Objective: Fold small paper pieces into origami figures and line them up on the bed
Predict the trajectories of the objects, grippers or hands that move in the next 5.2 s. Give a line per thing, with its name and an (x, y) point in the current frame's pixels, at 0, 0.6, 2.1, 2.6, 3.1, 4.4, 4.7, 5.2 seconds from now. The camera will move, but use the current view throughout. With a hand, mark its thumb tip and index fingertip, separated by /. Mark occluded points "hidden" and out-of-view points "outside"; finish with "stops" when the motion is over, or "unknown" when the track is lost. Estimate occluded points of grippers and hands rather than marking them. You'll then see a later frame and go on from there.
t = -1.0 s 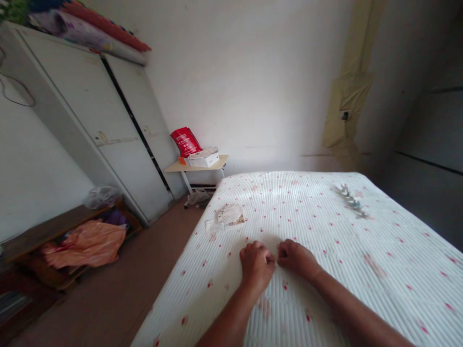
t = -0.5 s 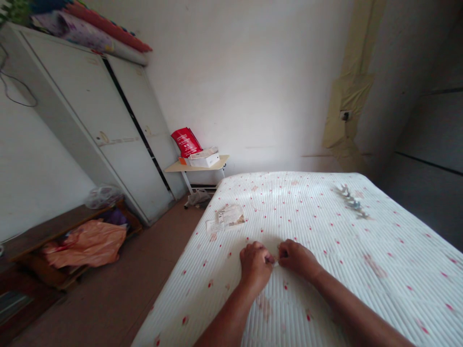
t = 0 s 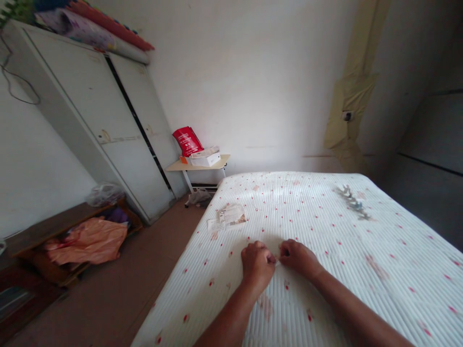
small folded origami paper: (278, 262) (278, 262) (277, 262) (278, 259) (283, 242) (283, 244) stops
left hand: (271, 261)/(273, 263) (271, 261)/(273, 263) (269, 263)/(273, 261) (271, 263)/(276, 263) (282, 246)/(285, 249) (280, 243)/(279, 246) (282, 245)/(279, 247) (278, 247)/(278, 248)
right hand: (286, 258)/(285, 259) (284, 257)/(285, 258) (288, 261)/(281, 256) (285, 259)/(283, 261) (286, 240)/(288, 242) (288, 252)/(278, 246) stops

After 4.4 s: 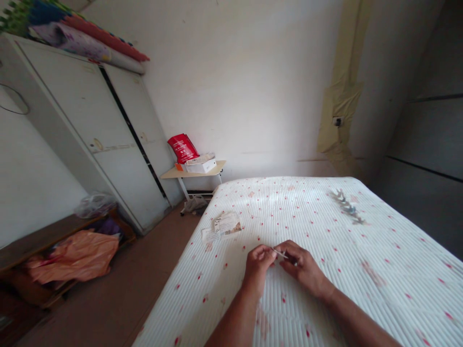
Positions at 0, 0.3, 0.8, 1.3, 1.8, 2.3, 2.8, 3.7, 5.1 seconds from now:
right hand: (284, 262)/(274, 256) (282, 262)/(273, 257) (282, 265)/(273, 257) (279, 259)/(269, 257) (281, 256)/(273, 253) (281, 256)/(278, 246) (281, 257)/(279, 256) (282, 256)/(277, 250) (282, 257)/(277, 252)

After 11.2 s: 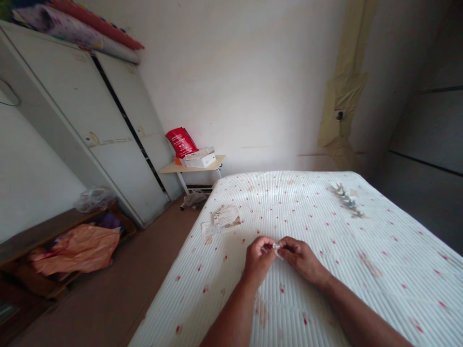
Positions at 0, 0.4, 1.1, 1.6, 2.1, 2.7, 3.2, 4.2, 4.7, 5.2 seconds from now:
left hand: (274, 250)/(276, 247) (274, 253)/(274, 253) (273, 247)/(273, 249) (274, 245)/(273, 246) (273, 242)/(275, 241) (278, 248)/(276, 244) (273, 245)/(274, 245) (270, 246)/(270, 247) (269, 246)/(269, 246) (269, 247)/(270, 238)
right hand: (278, 249)/(279, 252) (278, 250)/(278, 254) (279, 250)/(280, 252) (277, 248)/(281, 254) (276, 246)/(282, 255) (276, 247)/(283, 254) (283, 252)/(281, 243) (281, 247)/(285, 247) (283, 247)/(285, 245) (277, 252)/(280, 248)

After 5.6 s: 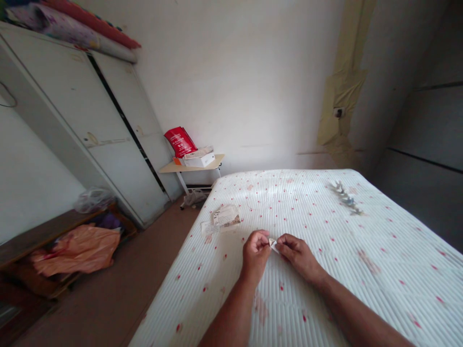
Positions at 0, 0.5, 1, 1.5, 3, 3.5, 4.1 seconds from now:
right hand: (276, 243)/(280, 251) (277, 242)/(281, 250) (276, 243)/(276, 247) (278, 247)/(272, 246) (279, 252)/(278, 247) (280, 250)/(280, 246) (280, 246)/(279, 245)

